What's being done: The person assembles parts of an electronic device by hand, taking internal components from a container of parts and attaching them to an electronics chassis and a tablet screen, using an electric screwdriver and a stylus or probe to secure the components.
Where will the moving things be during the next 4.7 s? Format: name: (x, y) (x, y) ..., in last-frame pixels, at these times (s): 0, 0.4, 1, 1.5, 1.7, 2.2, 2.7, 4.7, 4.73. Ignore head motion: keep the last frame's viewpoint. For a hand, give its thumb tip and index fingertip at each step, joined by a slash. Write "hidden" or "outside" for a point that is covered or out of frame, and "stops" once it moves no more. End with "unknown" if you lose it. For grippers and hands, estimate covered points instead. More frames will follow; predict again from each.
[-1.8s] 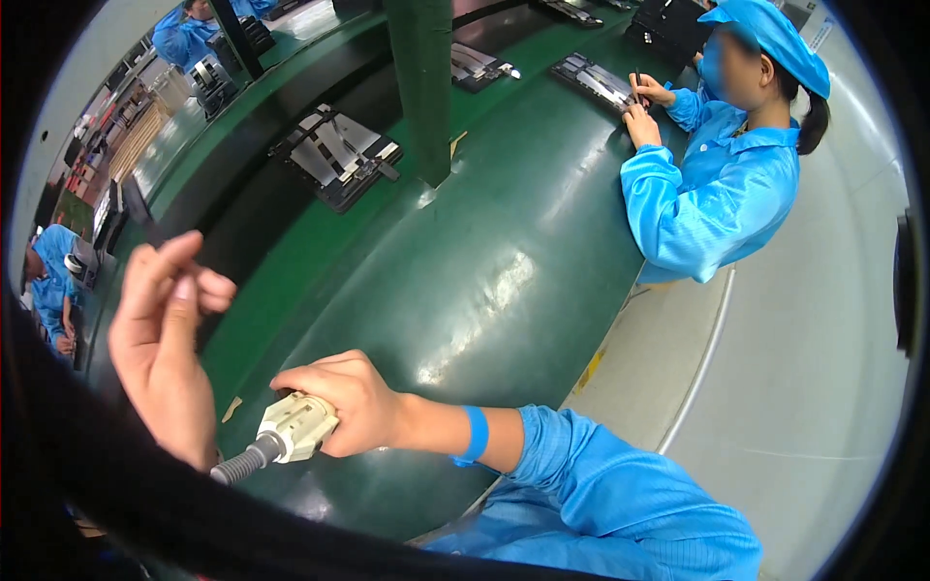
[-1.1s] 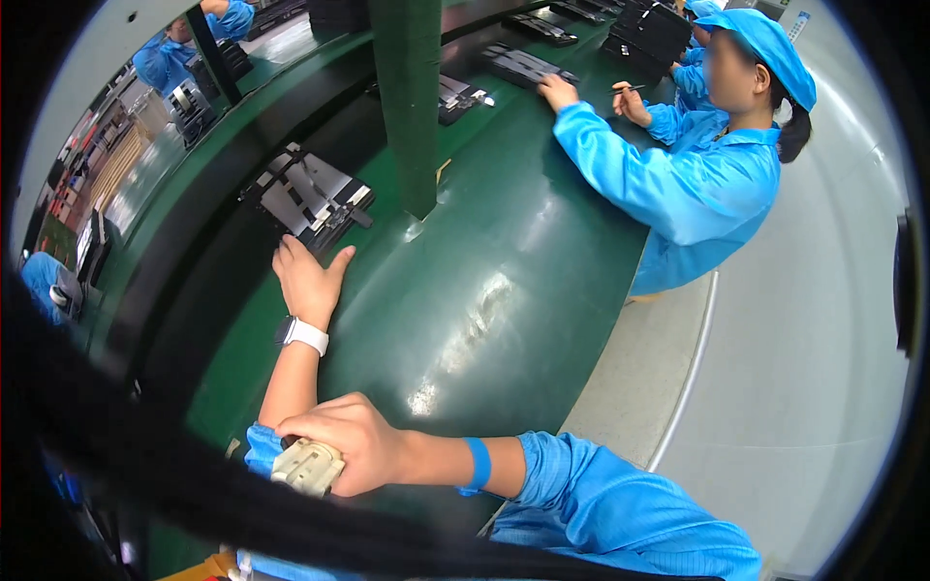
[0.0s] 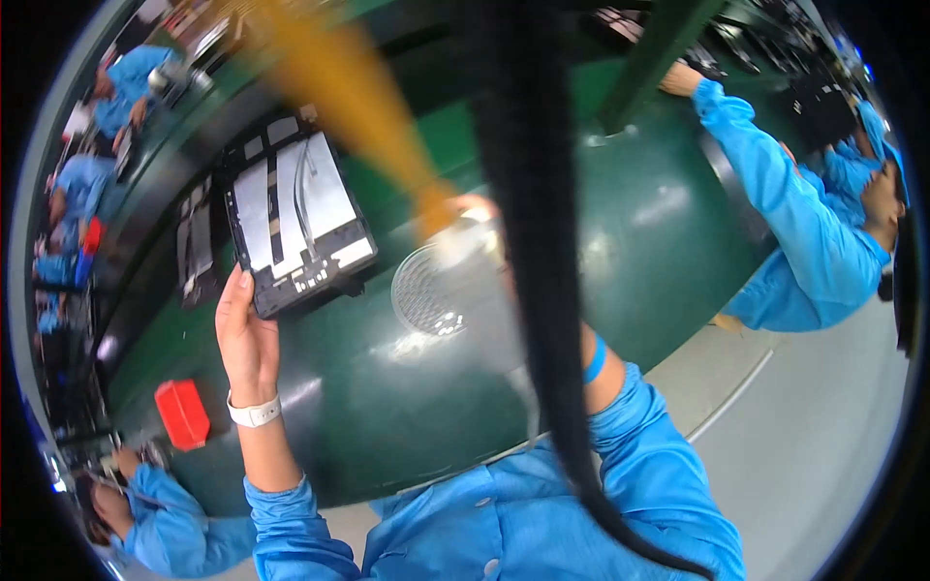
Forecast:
cream electric screwdriver: (472, 240) (469, 245) (473, 270) (473, 275) (484, 280) (441, 326) (422, 343) (456, 215) (456, 204)
tablet screen chassis: (295, 215) (318, 323) (325, 323) (324, 315) (321, 314) (322, 318) (320, 319) (314, 312) (312, 312)
thin black stylus: hidden (270, 376) (252, 399) stops
left hand: (241, 282)/(251, 258) (302, 384)/(295, 359) (276, 409)/(265, 392) (378, 404)/(380, 390) (379, 395)/(379, 382) (388, 380)/(375, 373) (387, 384)/(379, 373) (384, 377)/(379, 365) (383, 377)/(379, 365)
right hand: (439, 262)/(447, 207) (404, 271)/(414, 234) (419, 289)/(418, 265) (414, 295)/(416, 266) (415, 295)/(416, 263) (383, 344)/(368, 307) (367, 359)/(355, 326) (387, 258)/(386, 225) (387, 244)/(387, 214)

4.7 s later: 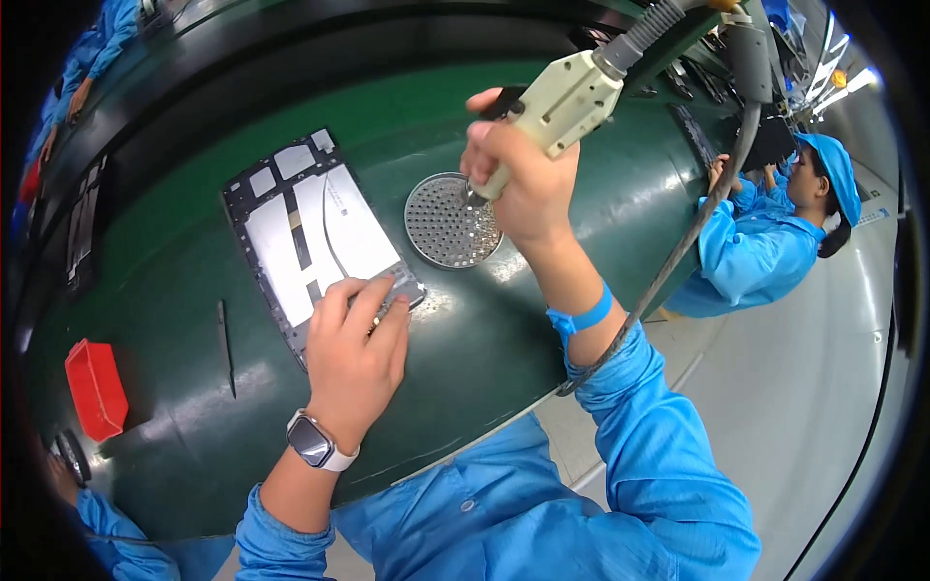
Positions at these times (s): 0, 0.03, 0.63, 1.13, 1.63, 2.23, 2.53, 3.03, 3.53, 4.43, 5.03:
cream electric screwdriver: (559, 109) (558, 102) (537, 112) (542, 139) (549, 181) (483, 202) (448, 205) (532, 147) (526, 148) (522, 147) (519, 151)
tablet screen chassis: (315, 237) (314, 236) (317, 232) (318, 232) (309, 226) (307, 229) (302, 224) (313, 227) (322, 229) stops
thin black stylus: (225, 346) (225, 346) (225, 346) (225, 346) (225, 346) (225, 346) (225, 346) (225, 346) (228, 330) (327, 316) (318, 319)
left hand: (394, 322)/(397, 302) (394, 323)/(397, 301) (400, 317)/(400, 298) (394, 322)/(400, 299) (385, 321)/(369, 288) (380, 311)/(373, 287) (372, 299)/(371, 285) (374, 324)/(367, 299) (227, 354)/(220, 346) (351, 311)/(352, 301) (344, 316)/(345, 306)

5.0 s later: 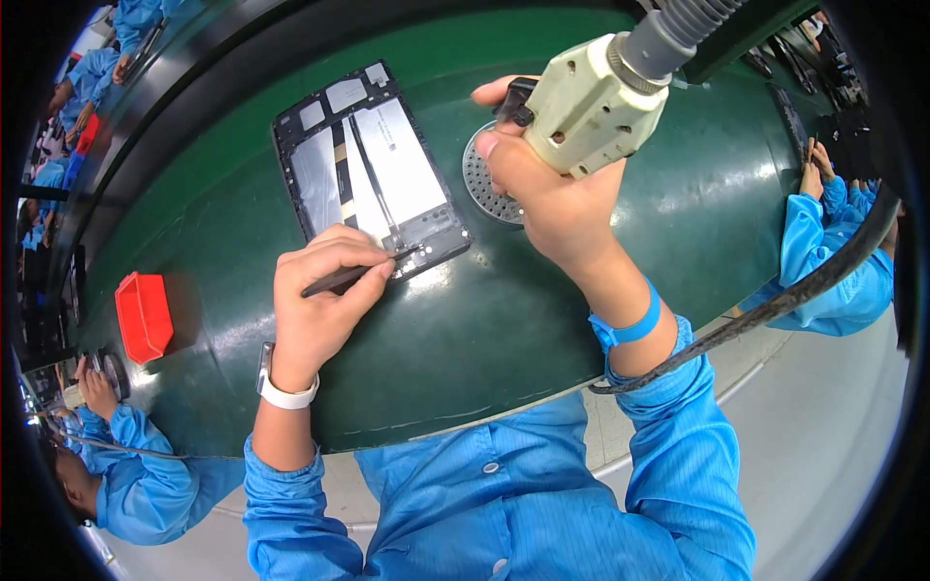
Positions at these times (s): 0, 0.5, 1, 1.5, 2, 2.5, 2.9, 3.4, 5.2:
cream electric screwdriver: (593, 107) (586, 112) (584, 115) (591, 132) (598, 132) (602, 122) (621, 106) (488, 139) (488, 139)
tablet screen chassis: (365, 171) (365, 171) (365, 171) (365, 171) (365, 171) (365, 171) (328, 140) (222, 103) (222, 103)
round perforated screw tray: (497, 176) (497, 176) (497, 176) (497, 176) (497, 176) (497, 176) (497, 176) (532, 183) (540, 222)
thin black stylus: (350, 273) (347, 277) (351, 285) (353, 286) (352, 286) (258, 289) stops
left hand: (384, 267)/(385, 257) (380, 271)/(381, 264) (380, 277)/(381, 266) (383, 277)/(383, 267) (382, 278)/(382, 269) (293, 314)/(302, 284) (352, 227)/(345, 197) (249, 177)/(242, 158) unknown
right hand: (480, 143)/(489, 96) (488, 141)/(490, 90) (493, 142)/(492, 87) (494, 149)/(493, 95) (495, 148)/(494, 95) (500, 141)/(503, 91) (539, 118)/(540, 76) (524, 234)/(550, 118) (540, 270)/(562, 172)

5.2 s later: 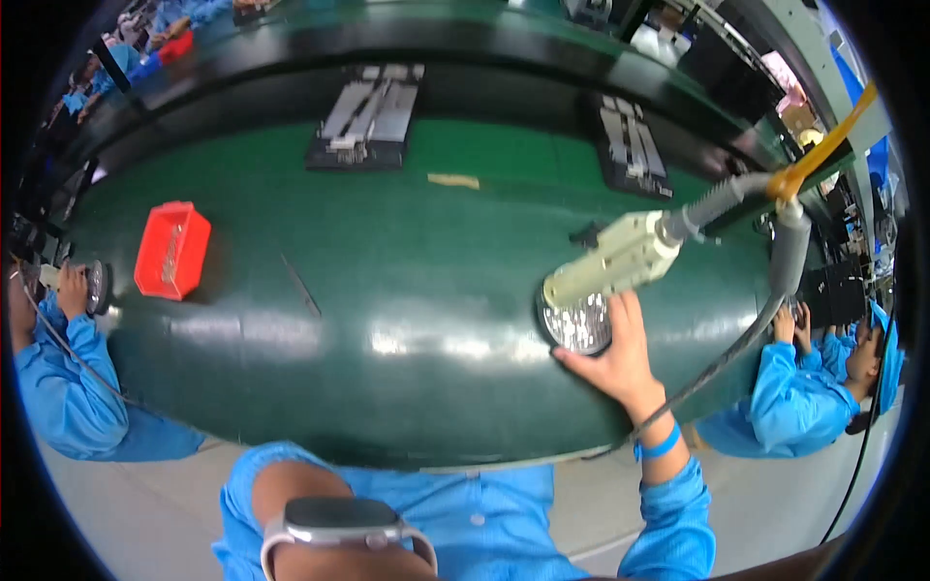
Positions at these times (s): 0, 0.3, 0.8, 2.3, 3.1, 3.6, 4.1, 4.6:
tablet screen chassis: (632, 144) (632, 144) (632, 144) (616, 126) (471, 218) (506, 244) stops
round perforated screw tray: (577, 315) (580, 326) (601, 314) (634, 322) (618, 314) (614, 318) (622, 304) (621, 303)
right hand: (563, 354)/(604, 282) (569, 370)/(611, 293) (561, 395)/(578, 321) (594, 368)/(644, 293) (570, 395)/(584, 331) (585, 353)/(616, 295) (587, 337)/(631, 273) (582, 373)/(605, 308)

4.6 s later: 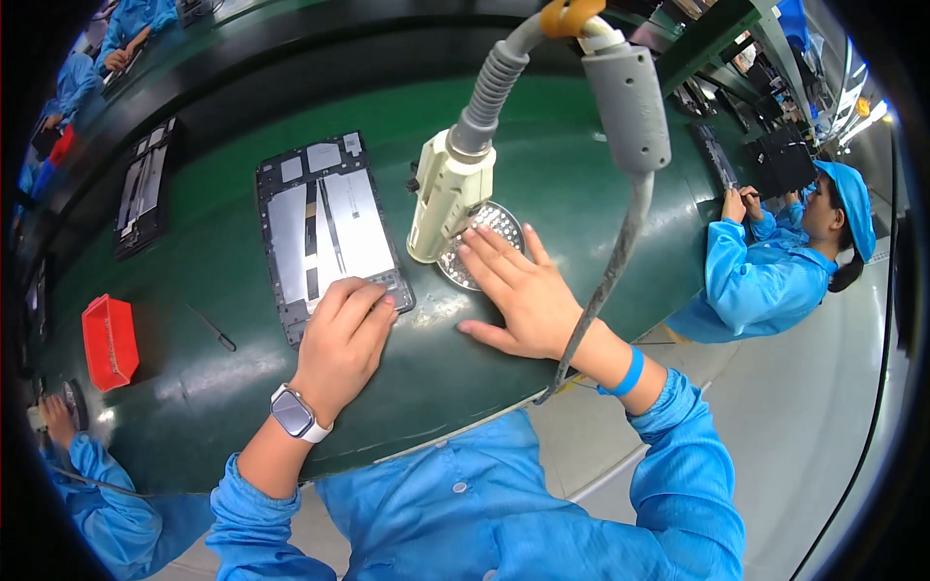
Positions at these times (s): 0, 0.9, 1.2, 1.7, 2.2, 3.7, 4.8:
cream electric screwdriver: (448, 193) (448, 193) (448, 193) (448, 193) (533, 168) (444, 238) (485, 181)
round perforated screw tray: (481, 245) (509, 250) (509, 264) (479, 241) (442, 252) stops
right hand: (472, 329)/(471, 255) (491, 287)/(527, 199) (494, 320)/(533, 210) (480, 284)/(491, 180) (473, 167)/(485, 142) (413, 249)/(412, 225) (452, 192)/(455, 173)

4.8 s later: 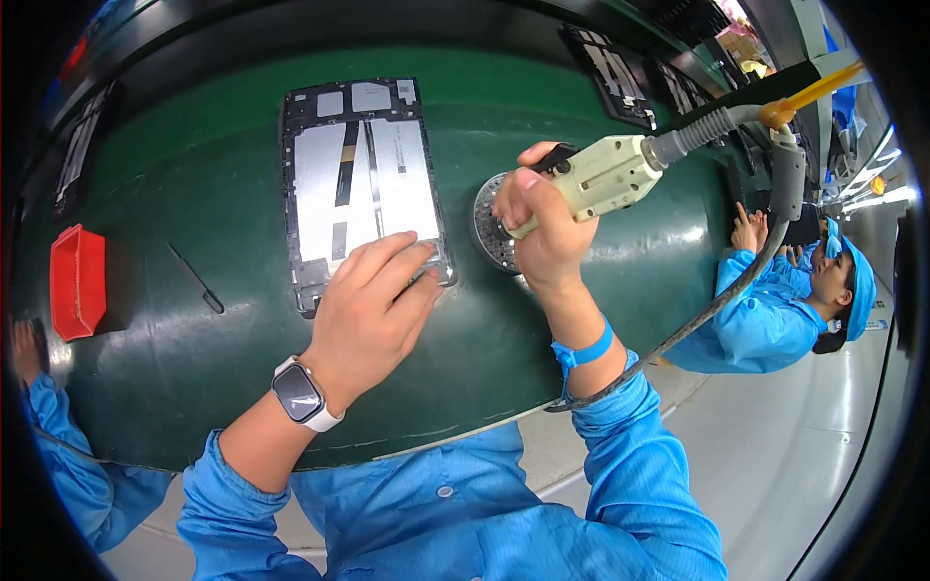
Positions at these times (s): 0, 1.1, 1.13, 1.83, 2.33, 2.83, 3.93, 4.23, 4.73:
cream electric screwdriver: (599, 180) (553, 222) (549, 221) (608, 202) (618, 207) (594, 198) (581, 195) (578, 195) (599, 192)
tablet screen chassis: (362, 189) (355, 188) (355, 191) (377, 179) (378, 196) (378, 196) (390, 187) (392, 189) (399, 186)
thin black stylus: (196, 279) (196, 279) (196, 279) (196, 279) (196, 279) (229, 298) hidden hidden hidden
left hand: (429, 297)/(430, 277) (415, 303)/(414, 264) (414, 303)/(415, 265) (409, 299)/(401, 273) (208, 266)/(184, 260) (209, 308)/(206, 301) (367, 294)/(385, 273) (359, 299)/(375, 275) (405, 306)/(394, 267)
right hand: (523, 174)/(528, 154) (425, 242)/(438, 205) (420, 241)/(435, 201) (503, 204)/(516, 163) (501, 214)/(532, 166) (499, 207)/(524, 159) (497, 198)/(529, 154) (494, 200)/(528, 158) (519, 190)/(557, 144)

